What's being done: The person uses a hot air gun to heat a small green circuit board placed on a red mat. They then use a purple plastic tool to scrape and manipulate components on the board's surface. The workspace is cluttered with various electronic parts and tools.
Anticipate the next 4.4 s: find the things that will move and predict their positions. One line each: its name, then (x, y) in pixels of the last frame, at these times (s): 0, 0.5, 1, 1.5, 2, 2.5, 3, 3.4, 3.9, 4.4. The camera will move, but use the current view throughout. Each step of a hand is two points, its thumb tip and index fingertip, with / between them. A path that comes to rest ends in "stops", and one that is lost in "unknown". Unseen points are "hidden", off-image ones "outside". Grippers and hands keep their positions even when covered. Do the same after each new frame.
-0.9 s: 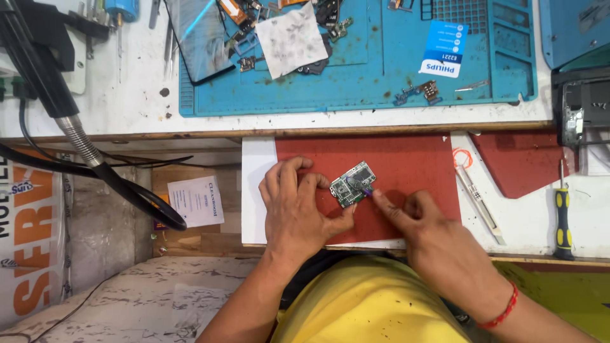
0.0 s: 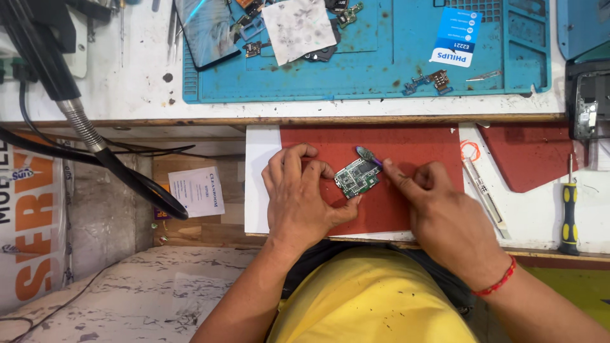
purple plastic brush: (377, 163) (360, 190) (376, 199) (349, 192) (367, 190) (384, 164) (361, 168) (396, 175) (379, 181) (372, 172)
right hand: (415, 216)/(381, 169) (407, 226)/(371, 187) (426, 230)/(379, 190) (409, 224)/(364, 184) (416, 211)/(380, 175) (421, 213)/(388, 173) (405, 217)/(375, 174) (434, 219)/(408, 170) (415, 217)/(387, 170) (415, 202)/(383, 164)

